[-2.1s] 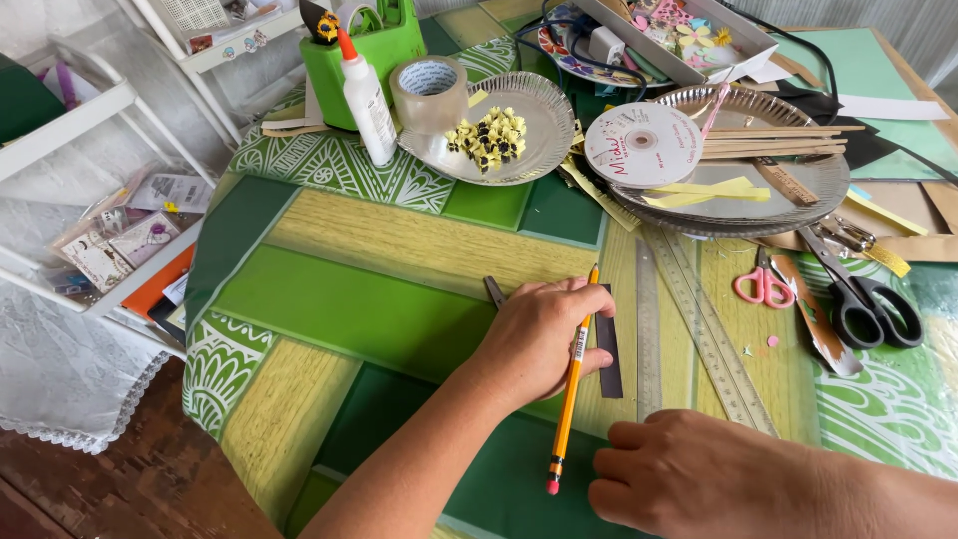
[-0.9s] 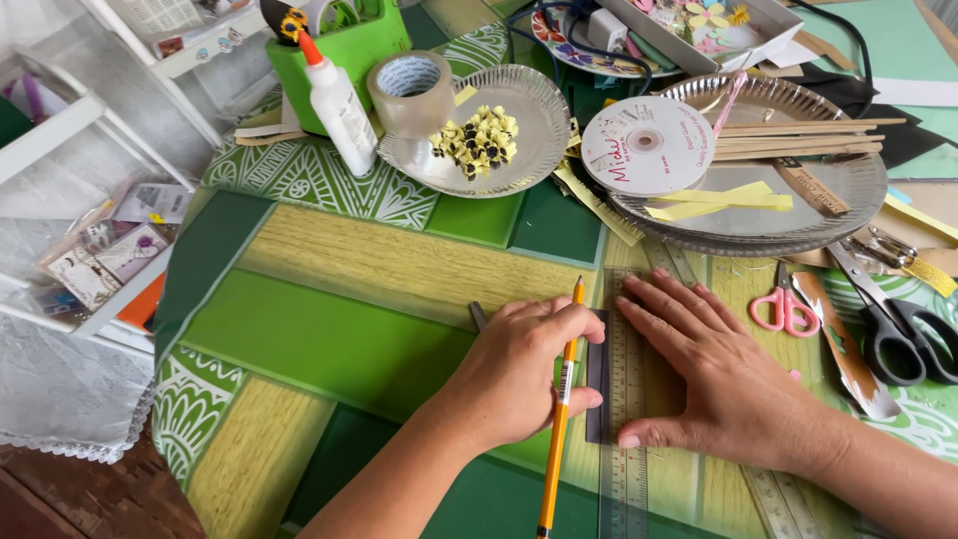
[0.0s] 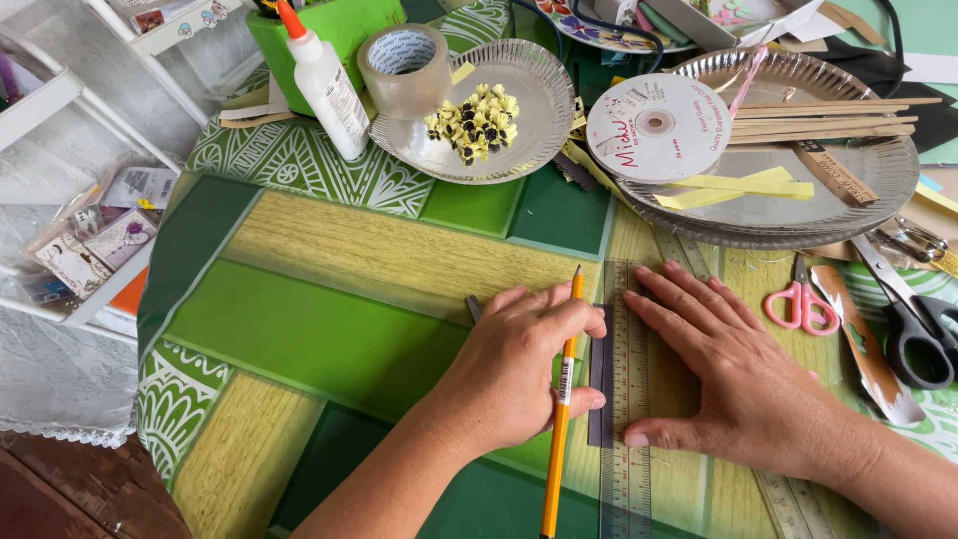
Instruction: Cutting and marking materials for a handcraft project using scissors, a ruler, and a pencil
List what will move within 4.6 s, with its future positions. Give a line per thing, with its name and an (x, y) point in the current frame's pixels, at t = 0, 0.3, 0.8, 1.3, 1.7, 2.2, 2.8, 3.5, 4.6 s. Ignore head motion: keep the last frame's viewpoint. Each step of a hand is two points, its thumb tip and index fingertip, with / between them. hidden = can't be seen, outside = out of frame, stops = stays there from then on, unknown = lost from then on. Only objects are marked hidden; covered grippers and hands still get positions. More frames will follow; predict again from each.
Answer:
yellow pencil: (561, 407) (562, 408) (562, 409) (561, 413) (558, 415) (562, 417) (565, 417) (512, 390) (520, 372)
left hand: (594, 410)/(594, 336) (596, 411)/(593, 335) (597, 412)/(592, 338) (596, 410)/(591, 339) (592, 415)/(591, 344) (599, 421)/(591, 347) (601, 426)/(592, 347) (586, 318)/(586, 283) (579, 338)/(583, 331)
right hand: (627, 448)/(623, 293) (626, 449)/(622, 294) (629, 457)/(620, 294) (634, 470)/(620, 295) stops

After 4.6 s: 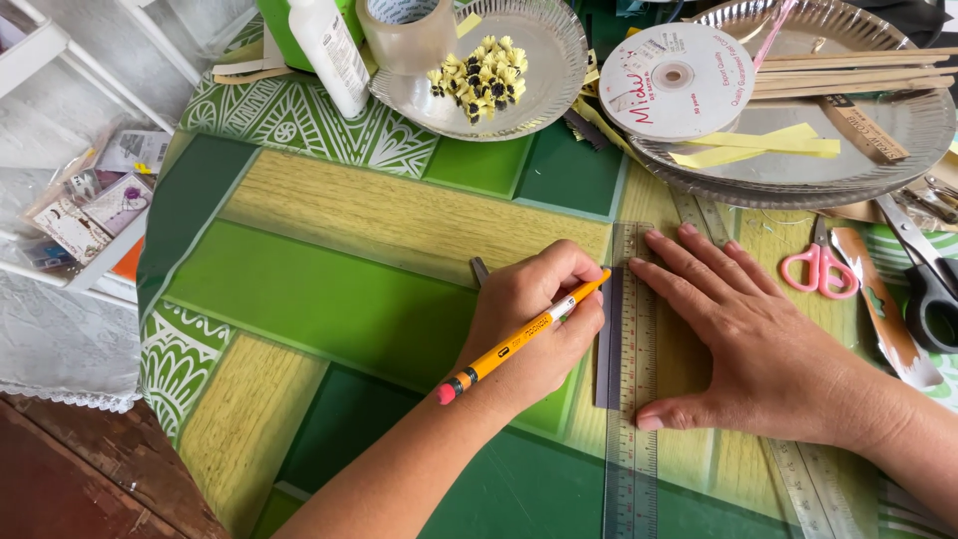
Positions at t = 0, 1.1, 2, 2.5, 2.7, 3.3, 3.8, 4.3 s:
yellow pencil: (527, 332) (552, 364) (602, 474) (577, 178) (534, 180) (528, 213) (496, 196) (496, 196)
clear plastic ruler: (633, 376) (633, 375) (637, 365) (652, 378) (679, 382) (689, 376) stops
dark paper strip: (609, 340) (609, 340) (609, 340) (609, 340) (609, 340) (613, 335) (636, 246) (674, 245)
small orange-handled scissors: (482, 277) (482, 277) (482, 277) (482, 277) (482, 277) (482, 277) (504, 335) (535, 295)
left hand: (589, 299)/(593, 291) (598, 314)/(597, 314) (603, 433)/(588, 428) (542, 247)/(526, 285) (506, 237)/(481, 252) (545, 322)/(490, 313) (489, 358)/(493, 324) (513, 331)/(517, 325)
right hand: (641, 431)/(630, 259) (638, 429)/(630, 258) (638, 432)/(628, 261) (656, 429)/(642, 259) (682, 428)/(660, 258) (618, 363)/(588, 344) (637, 253)/(659, 241) (701, 235)/(670, 226)

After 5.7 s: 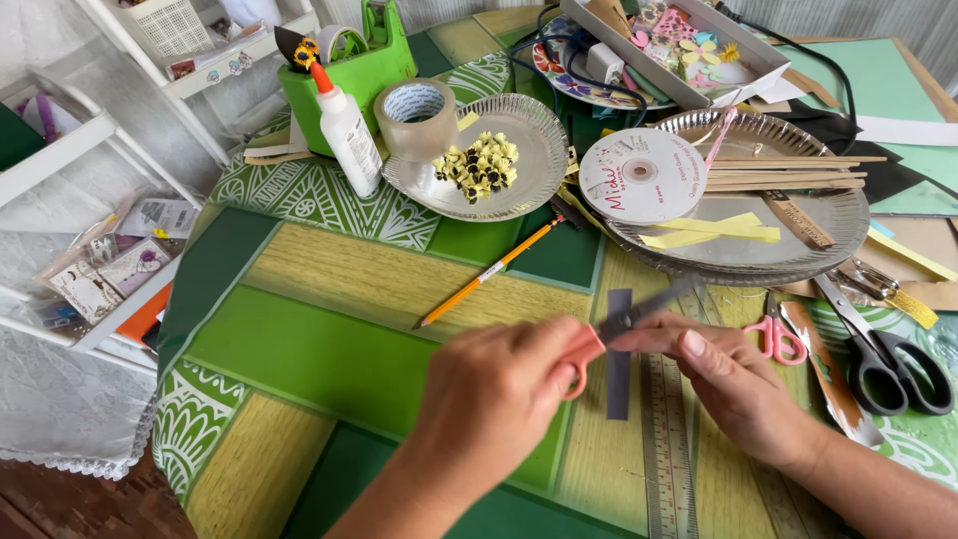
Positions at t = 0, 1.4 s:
dark paper strip: (618, 355) (637, 386)
small orange-handled scissors: (599, 335) (554, 356)
left hand: (580, 360)/(584, 341) (530, 393)/(546, 343)
right hand: (681, 342)/(613, 345) (643, 390)/(610, 356)

